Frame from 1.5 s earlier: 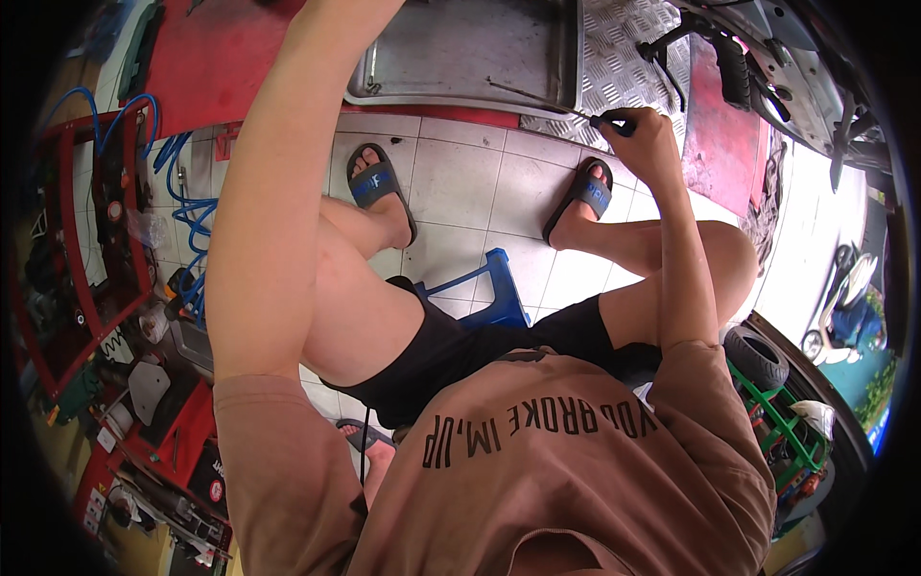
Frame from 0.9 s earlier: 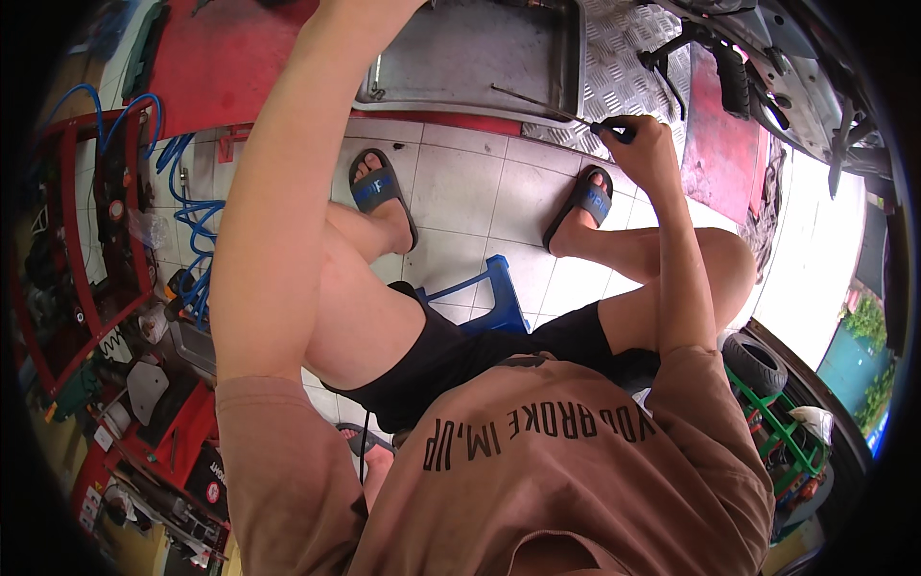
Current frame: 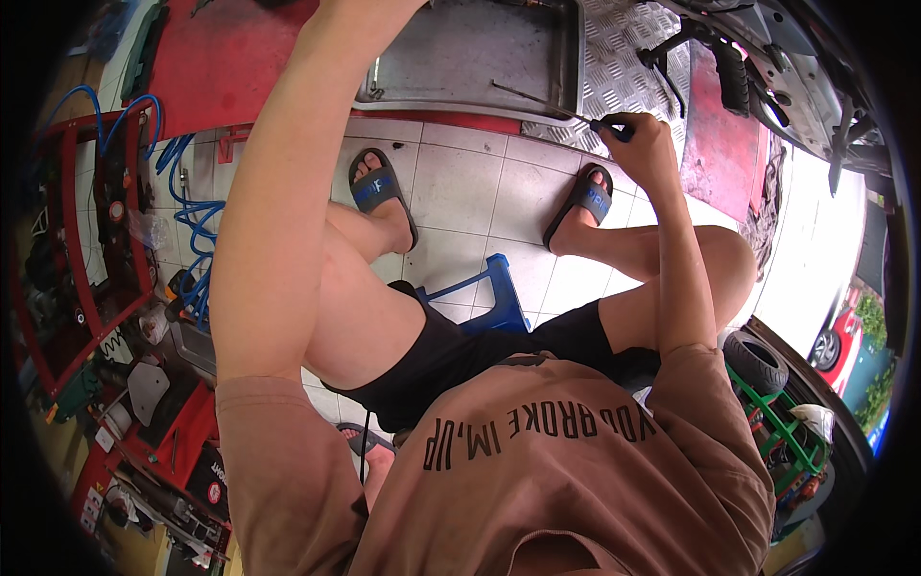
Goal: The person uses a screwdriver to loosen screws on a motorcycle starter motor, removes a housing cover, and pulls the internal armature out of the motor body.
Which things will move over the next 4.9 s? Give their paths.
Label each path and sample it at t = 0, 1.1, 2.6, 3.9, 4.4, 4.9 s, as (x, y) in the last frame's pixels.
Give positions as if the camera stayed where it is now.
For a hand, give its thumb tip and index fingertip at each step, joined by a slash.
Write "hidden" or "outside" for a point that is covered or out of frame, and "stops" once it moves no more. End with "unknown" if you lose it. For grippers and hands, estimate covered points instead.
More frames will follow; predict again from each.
long blue-handled screwdriver: (576, 115) (575, 111) (565, 114) (592, 98) (603, 97) (599, 87)
round metal starter motor end cover: hidden hidden hidden outside (408, 19) (442, 8)
left hand: outside outside outside (417, 5)/outside (439, 33)/(423, 13) (471, 22)/outside
right hand: (603, 129)/(605, 119) (604, 126)/(606, 117) (600, 127)/(602, 127) (629, 135)/(632, 128) (658, 160)/(660, 145) (662, 163)/(666, 143)

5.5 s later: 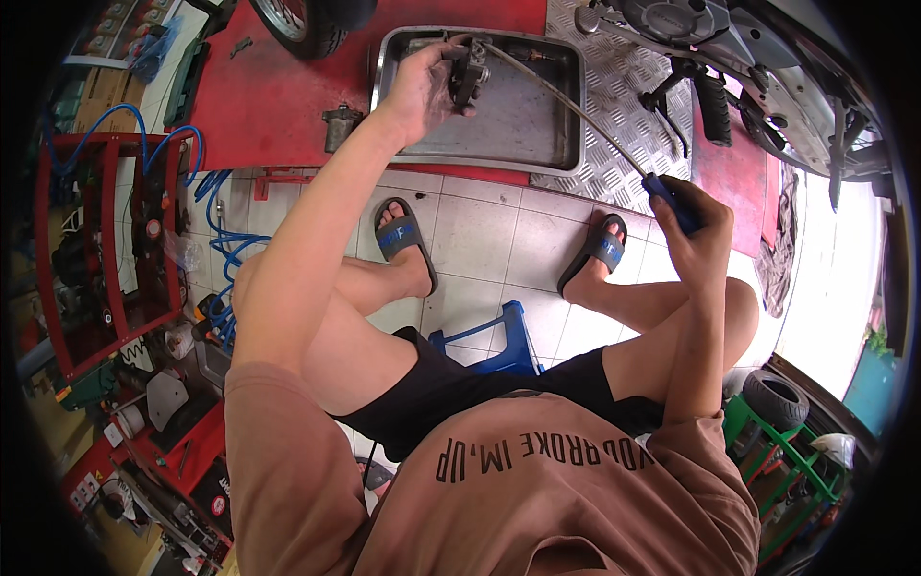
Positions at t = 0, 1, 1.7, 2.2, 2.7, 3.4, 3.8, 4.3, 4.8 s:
long blue-handled screwdriver: (603, 134) (602, 135) (604, 137) (609, 137) (610, 139) (618, 162) (625, 170) (614, 172) (621, 165)
round metal starter motor end cover: (465, 75) (465, 75) (465, 71) (464, 62) (465, 66) (479, 89) (483, 97) (482, 89) (484, 72)
left hand: (451, 46)/(481, 47) (457, 45)/(479, 49) (463, 45)/(482, 41) (468, 41)/(485, 29) (473, 46)/(486, 31) (486, 100)/(497, 78) (484, 116)/(493, 84) (467, 114)/(502, 60) (471, 101)/(501, 45)
right hand: (657, 201)/(662, 181) (656, 201)/(660, 182) (659, 203)/(662, 184) (663, 206)/(669, 186) (664, 208)/(669, 187) (684, 221)/(689, 193) (689, 219)/(694, 194) (673, 229)/(684, 205) (682, 227)/(699, 207)

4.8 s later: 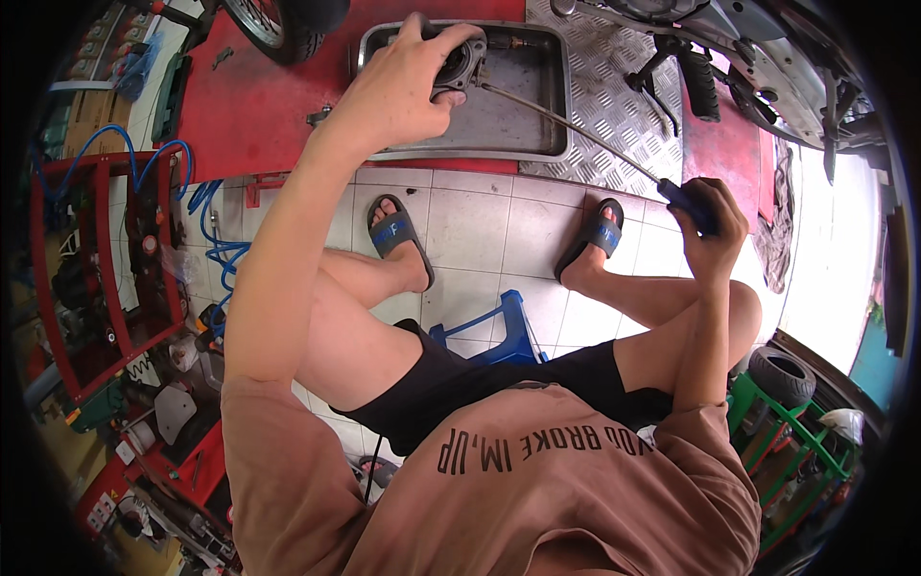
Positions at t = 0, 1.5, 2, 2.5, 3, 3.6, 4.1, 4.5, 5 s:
long blue-handled screwdriver: (607, 147) (599, 152) (593, 161) (584, 160) (582, 159) (580, 149) (579, 185) stops
round metal starter motor end cover: (459, 63) (462, 58) (455, 70) (445, 71) (441, 69) (422, 83) (419, 108) (420, 111) (414, 116)
left hand: (448, 94)/(474, 35) (436, 89)/(491, 21) (443, 102)/(489, 43) (442, 102)/(485, 40) (438, 98)/(480, 38) (423, 108)/(442, 46) (424, 145)/(448, 80) (425, 146)/(451, 80) (424, 147)/(458, 77)
right hand: (674, 206)/(690, 185) (654, 219)/(659, 204) (655, 220)/(665, 204) (651, 220)/(660, 202) (645, 216)/(654, 196) (648, 208)/(658, 185) (647, 245)/(648, 220) (649, 235)/(655, 217) (645, 237)/(658, 215)

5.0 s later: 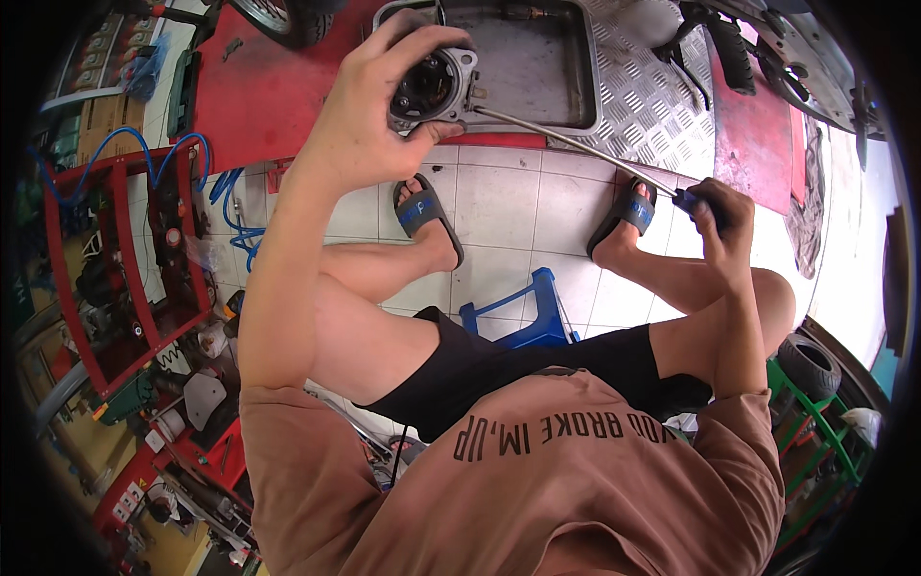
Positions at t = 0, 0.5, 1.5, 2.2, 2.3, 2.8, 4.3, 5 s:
round metal starter motor end cover: (430, 89) (433, 88) (424, 79) (424, 81) (430, 85) (421, 79) (431, 78) (427, 69)
left hand: (444, 122)/(474, 47) (449, 120)/(475, 47) (443, 117)/(472, 39) (447, 119)/(470, 40) (447, 127)/(476, 48) (437, 116)/(457, 42) (441, 113)/(462, 45) (446, 108)/(454, 42)
right hand: (680, 216)/(694, 192) (679, 217)/(690, 193) (684, 217)/(695, 192) (694, 203)/(699, 189) (686, 215)/(686, 203) (671, 229)/(678, 199) (681, 201)/(696, 181) (683, 195)/(693, 172)

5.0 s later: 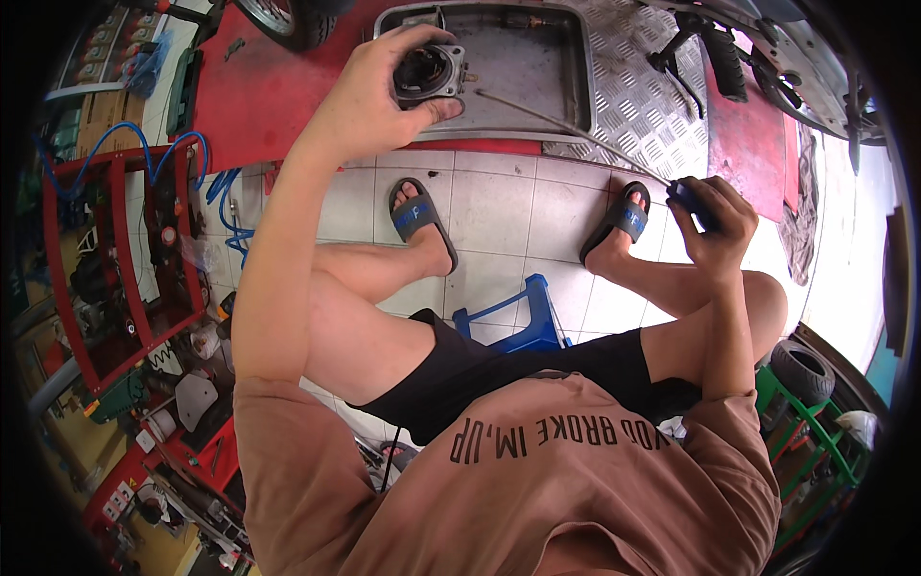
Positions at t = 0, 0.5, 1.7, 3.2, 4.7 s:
long blue-handled screwdriver: (610, 148) (618, 138) (607, 141) (604, 146) (549, 107)
round metal starter motor end cover: (427, 73) (440, 78) (431, 93) (433, 94) (528, 38)
left hand: (445, 113)/(454, 48) (464, 115)/(470, 43) (440, 132)/(466, 60) (441, 134)/(467, 60) (547, 88)/(548, 63)
right hand: (676, 200)/(686, 178) (679, 197)/(690, 176) (691, 195)/(692, 184) (675, 202)/(676, 179) (585, 103)/(588, 99)

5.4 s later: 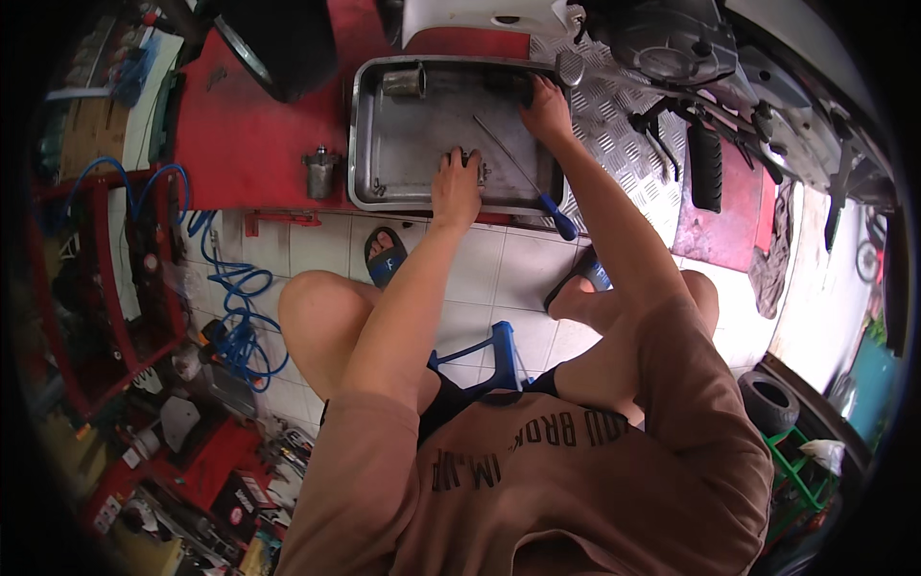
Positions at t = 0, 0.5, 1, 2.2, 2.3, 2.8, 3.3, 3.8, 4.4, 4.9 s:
round metal starter motor end cover: (472, 168) (476, 170) (468, 166) (526, 184) (528, 185) (512, 196) (519, 198) (518, 212) (521, 206) (530, 224)
dark armature with copper commutator: (507, 84) (489, 99) (479, 103) (676, 316) (681, 282) (602, 310) (567, 335) (584, 270) (626, 314) (628, 371)
left hand: (478, 188)/(476, 152) (480, 192)/(470, 149) (480, 181)/(457, 148) (555, 231)/(519, 134) (557, 232)/(519, 135) (554, 237)/(514, 152) (549, 235)/(520, 160) (558, 243)/(526, 169) (559, 270)/(520, 142) (563, 292)/(528, 156)
right hand: (521, 105)/(528, 78) (502, 115)/(508, 86) (475, 119)/(484, 103) (629, 224)/(700, 128) (636, 207)/(706, 119) (593, 227)/(664, 124) (564, 241)/(625, 133) (583, 207)/(630, 115) (611, 222)/(657, 132) (596, 257)/(676, 143)

